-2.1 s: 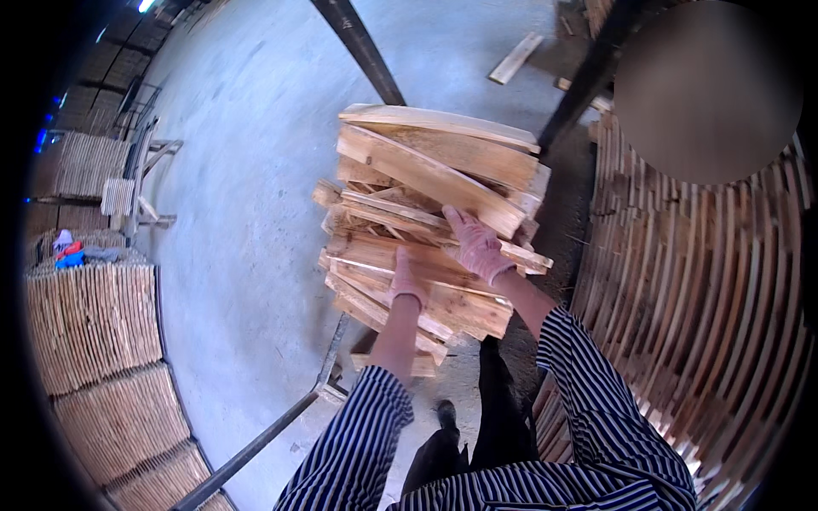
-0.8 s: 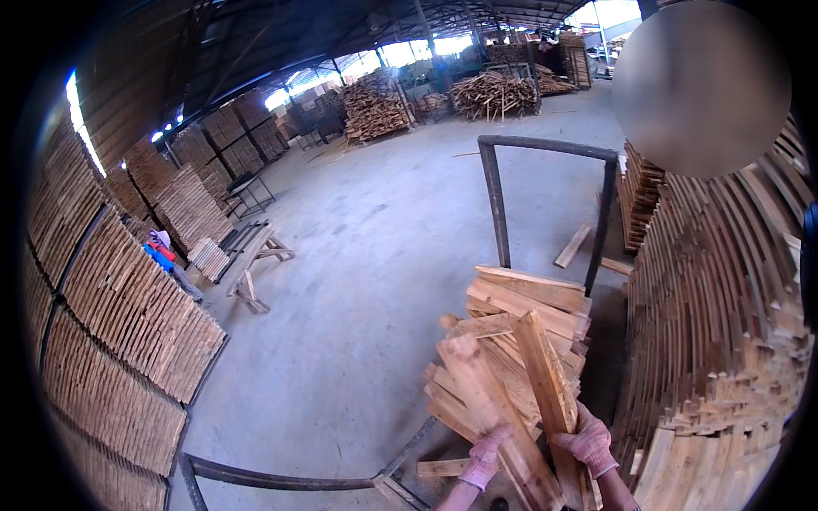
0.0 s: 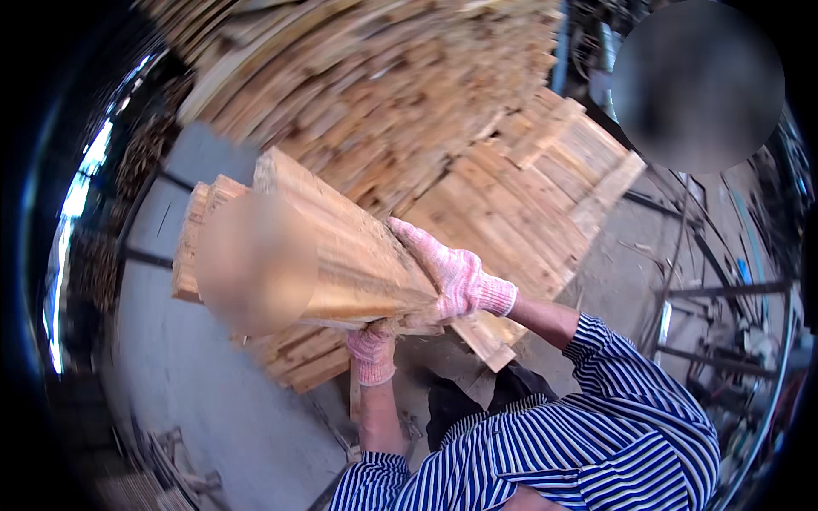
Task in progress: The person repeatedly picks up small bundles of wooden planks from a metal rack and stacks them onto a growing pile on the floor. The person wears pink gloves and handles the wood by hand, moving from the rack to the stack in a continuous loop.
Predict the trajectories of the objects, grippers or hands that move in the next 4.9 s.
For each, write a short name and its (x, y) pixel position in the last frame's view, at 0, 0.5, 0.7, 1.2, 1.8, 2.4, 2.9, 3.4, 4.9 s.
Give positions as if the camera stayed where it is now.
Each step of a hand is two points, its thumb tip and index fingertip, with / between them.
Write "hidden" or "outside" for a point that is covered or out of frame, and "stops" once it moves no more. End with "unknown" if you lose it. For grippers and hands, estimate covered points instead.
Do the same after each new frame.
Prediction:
bundle of wooden planks: (326, 262) (421, 249) (430, 248) (489, 286) (497, 252) (511, 235) (506, 238) (519, 223) (519, 223)
few light wooden planks: (358, 243) (451, 226) (459, 211) (538, 177) hidden hidden hidden hidden hidden
left hand: (384, 310)/(362, 302) (446, 272)/(444, 248) (432, 247)/(450, 232) (485, 230)/(488, 226) (512, 189)/(513, 193) (527, 162)/(530, 175) (520, 164)/(522, 178) (575, 177)/(540, 165) (372, 460)/(364, 469)
right hand: (406, 324)/(390, 222) (465, 272)/(468, 204) (466, 261)/(483, 200) (530, 185)/(533, 164) (551, 179)/(550, 161) (564, 171)/(563, 156) (562, 169)/(559, 153) (578, 155)/(575, 138) (478, 300)/(483, 259)

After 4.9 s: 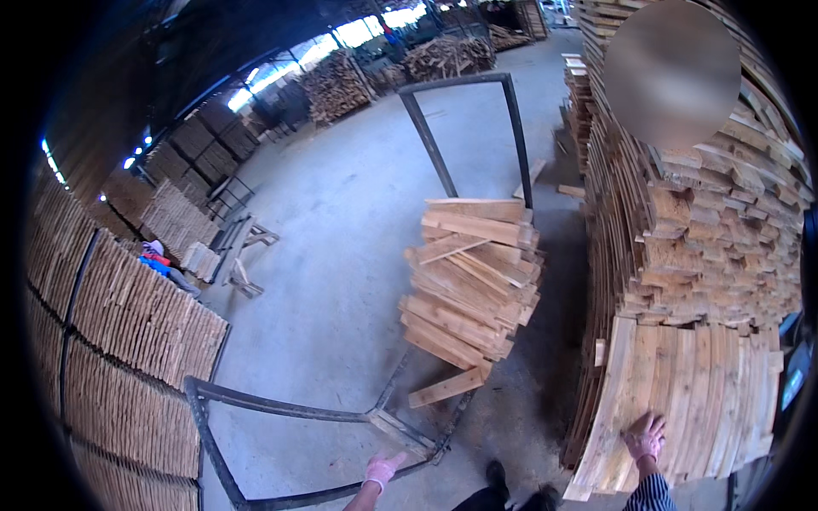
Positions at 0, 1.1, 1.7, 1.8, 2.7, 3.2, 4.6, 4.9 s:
bundle of wooden planks: (476, 207) (479, 178) (468, 189) (473, 189) (464, 253) (540, 257) (731, 432) (753, 420)
left hand: (409, 455)/(389, 448) (495, 218)/(490, 241) (469, 249)/(465, 257) (466, 250)/(462, 258) (475, 275)/(469, 267) (542, 340)/(537, 308) (721, 400)/(709, 402) (744, 392)/(730, 400)
right hand: (624, 438)/(657, 412) (489, 206)/(491, 188) (496, 216)/(487, 197) (496, 216)/(488, 198) (491, 337)/(500, 288) (537, 368)/(583, 294) (768, 407)/(779, 390) (768, 386)/(772, 375)

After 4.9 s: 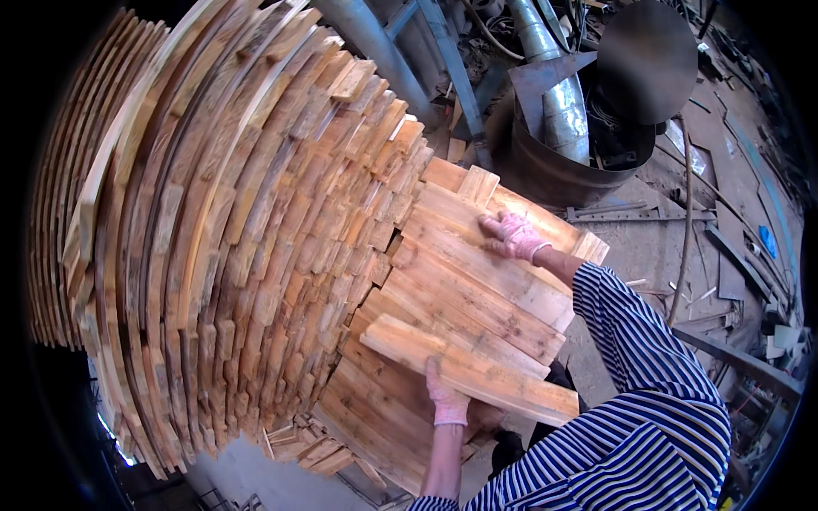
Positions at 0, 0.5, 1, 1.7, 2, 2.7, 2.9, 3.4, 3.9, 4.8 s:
bundle of wooden planks: (469, 370) (499, 291) (490, 302) (372, 379) (351, 382) (349, 388) (350, 382) (357, 377) stops
left hand: (425, 360)/(441, 348) (454, 264)/(471, 262) (452, 282)/(465, 278) (408, 434)/(430, 407) (434, 485)/(443, 467) outside outside outside outside outside
right hand: (487, 246)/(484, 221) (520, 260)/(520, 214) (490, 212)/(488, 182) (392, 384)/(363, 379) (367, 388)/(340, 385) (369, 392)/(341, 386) (372, 389)/(343, 378) (331, 472)/(322, 454) (266, 428)/(255, 422) (262, 428)/(256, 430)

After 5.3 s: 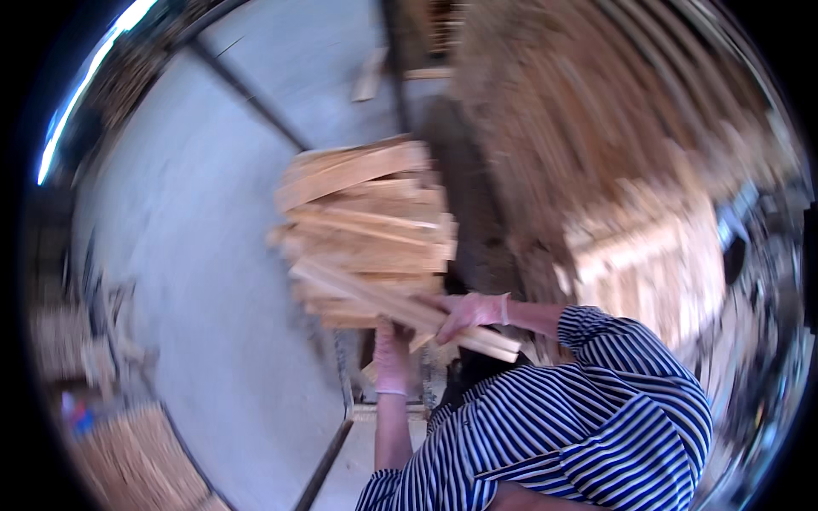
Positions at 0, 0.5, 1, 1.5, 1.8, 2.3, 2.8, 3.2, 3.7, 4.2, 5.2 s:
reddish wooden plank: (396, 313) (560, 315) (628, 343) (647, 340) (653, 334) (639, 343) (660, 334) stops
pale wooden plank: (415, 304) (570, 316) (686, 325) (686, 306) (686, 302) (682, 284) (632, 298) (637, 291) (634, 297) stops
yellowish wooden plank: hidden hidden hidden hidden hidden hidden (397, 230) (397, 230) (368, 227) (448, 293) (693, 278)
knotty wooden plank: hidden hidden hidden hidden hidden hidden hidden hidden hidden (439, 307) (659, 324)
left hand: (396, 330)/(389, 317) (554, 316)/(542, 298) (609, 364)/(602, 326) (630, 352)/(628, 321) (640, 347)/(636, 317) (639, 350)/(639, 321) (594, 341)/(570, 332) (470, 267)/(446, 272) (401, 232)/(395, 247) (462, 334)/(458, 330) (642, 312)/(627, 290)
right hand: (441, 342)/(417, 294) (564, 341)/(571, 308) (687, 327)/(687, 313) (688, 308)/(688, 294) (689, 306)/(689, 291) (690, 297)/(692, 271) (631, 310)/(642, 279) (630, 314)/(644, 291) (554, 351)/(563, 321) (446, 290)/(436, 305) (687, 290)/(685, 280)

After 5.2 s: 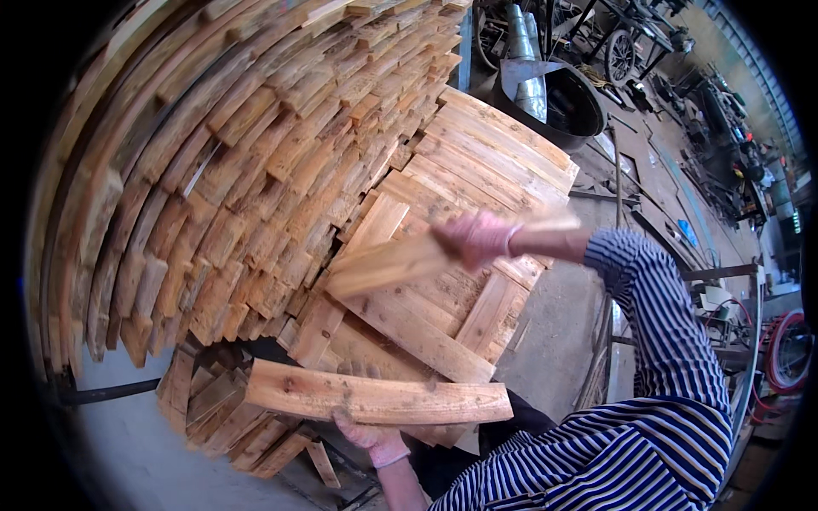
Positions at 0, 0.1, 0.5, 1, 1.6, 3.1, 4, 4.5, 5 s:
reddish wooden plank: (486, 326) (486, 326) (486, 326) (486, 326) (486, 326) (459, 361) (465, 357) stops
pale wooden plank: (415, 332) (415, 332) (415, 332) (415, 332) (415, 332) (466, 230) stops
yellowish wooden plank: (441, 249) (479, 191) (456, 143) (442, 141) stops
knotty wooden plank: (380, 399) (389, 399) (399, 408) (423, 319) (539, 212) (540, 202) stops
pair of light wooden planks: hidden hidden hidden hidden hidden (228, 439) (225, 428) (230, 465) (215, 485)
left hand: (334, 409)/(336, 368) (336, 412)/(338, 371) (344, 424)/(355, 389) (354, 327)/(368, 297) (436, 413)/(385, 395) (452, 413)/(417, 393) (243, 407)/(252, 404) (266, 458)/(271, 453) (257, 481)/(262, 474)
right hand: (467, 252)/(454, 243) (484, 194)/(467, 183) (454, 141)/(442, 134) (407, 231)/(386, 204) (538, 209)/(516, 200) (470, 246)/(464, 202) (388, 451)/(375, 420) (261, 434)/(240, 420) (252, 437)/(245, 432)

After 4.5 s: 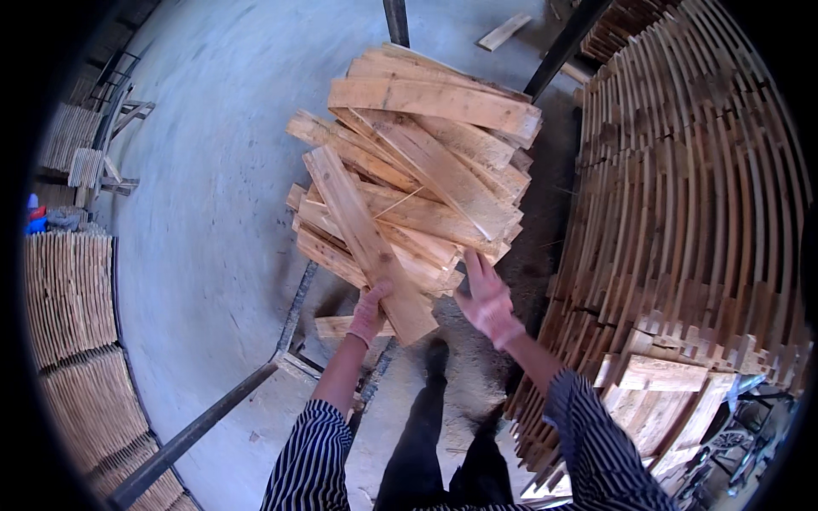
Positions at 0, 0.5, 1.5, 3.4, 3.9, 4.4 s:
pair of light wooden planks: (368, 245) (337, 261) (562, 469) (647, 491) (617, 457) (618, 448)
pair of orange-brown wooden planks: (409, 220) (397, 215) (539, 386) (667, 462) (668, 437) (665, 434)
left hand: (387, 283)/(384, 276) (360, 306)/(366, 297) (499, 464)/(480, 436) (657, 456)/(635, 436) (616, 422)/(589, 404) (598, 396)/(586, 376)
right hand: (458, 292)/(469, 247) (444, 274)/(437, 250) (513, 418)/(498, 394) (667, 466)/(688, 442) (651, 438)/(675, 425) (617, 426)/(629, 402)

